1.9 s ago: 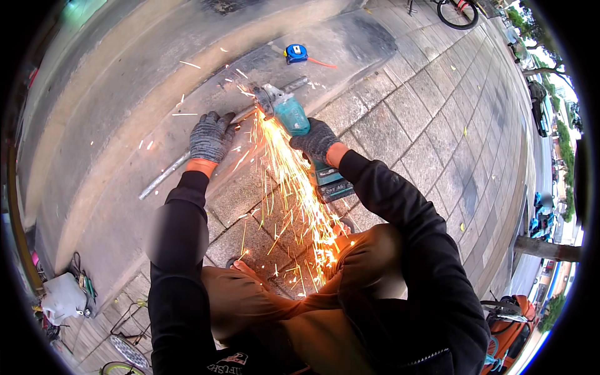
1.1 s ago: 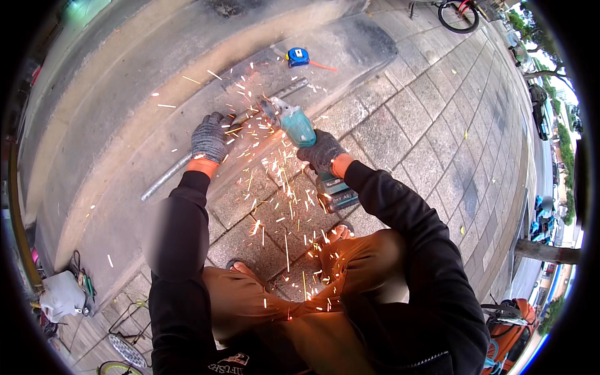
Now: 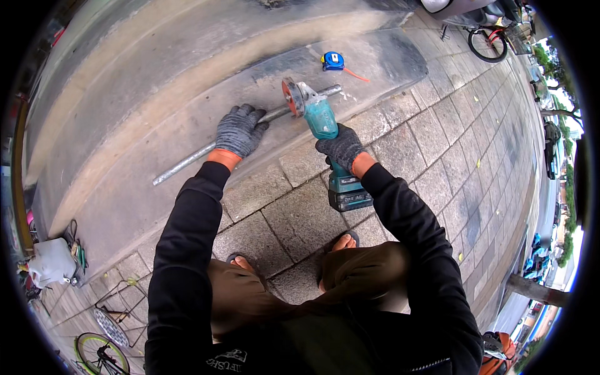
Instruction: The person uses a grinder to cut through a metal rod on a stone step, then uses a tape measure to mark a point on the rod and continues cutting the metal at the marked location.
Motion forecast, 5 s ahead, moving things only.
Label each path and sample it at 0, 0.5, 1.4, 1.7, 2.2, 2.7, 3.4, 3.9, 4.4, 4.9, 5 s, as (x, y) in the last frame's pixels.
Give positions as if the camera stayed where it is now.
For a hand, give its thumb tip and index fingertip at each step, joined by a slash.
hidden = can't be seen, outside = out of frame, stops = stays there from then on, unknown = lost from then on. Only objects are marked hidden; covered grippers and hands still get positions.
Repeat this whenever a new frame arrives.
teal cordless angle grinder: (328, 138) (327, 138) (327, 143) (329, 148) (335, 149) (330, 141) (324, 136) (323, 136) (324, 141) (328, 149) (332, 148)
right hand: (316, 143)/(320, 136) (316, 144)/(319, 136) (316, 149)/(324, 140) (316, 155)/(322, 146) (322, 154)/(328, 147) (319, 146)/(323, 139) (312, 142)/(318, 135) (311, 141)/(319, 136) (312, 150)/(319, 143) (316, 154)/(323, 148) (319, 154)/(324, 148)

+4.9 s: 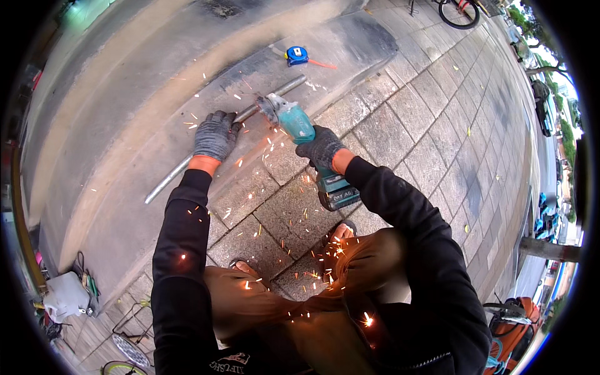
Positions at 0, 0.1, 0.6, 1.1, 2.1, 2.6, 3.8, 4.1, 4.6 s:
teal cordless angle grinder: (307, 142) (310, 141) (304, 132) (299, 130) (299, 131) (301, 135) (300, 131) stops
right hand: (295, 150)/(302, 143) (297, 149)/(303, 142) (292, 139)/(297, 133) (289, 137)/(294, 131) (287, 138)/(294, 134) (290, 144)/(298, 133) (288, 138)/(295, 132) (287, 137)/(294, 130) (287, 135)/(294, 127)

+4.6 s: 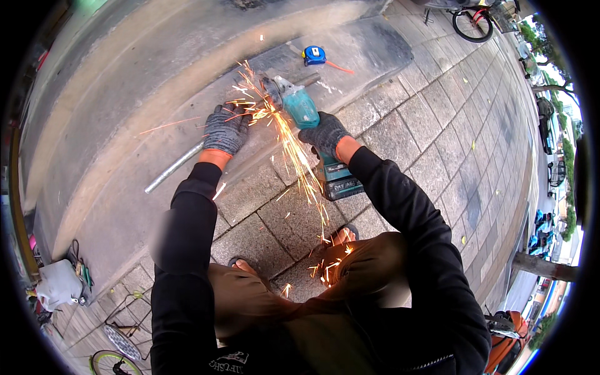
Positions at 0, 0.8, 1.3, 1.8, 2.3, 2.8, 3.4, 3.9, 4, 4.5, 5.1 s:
teal cordless angle grinder: (309, 128) (311, 131) (311, 134) (319, 133) (312, 128) (311, 129) (310, 131) (310, 135) (312, 136) (314, 138) (316, 140)

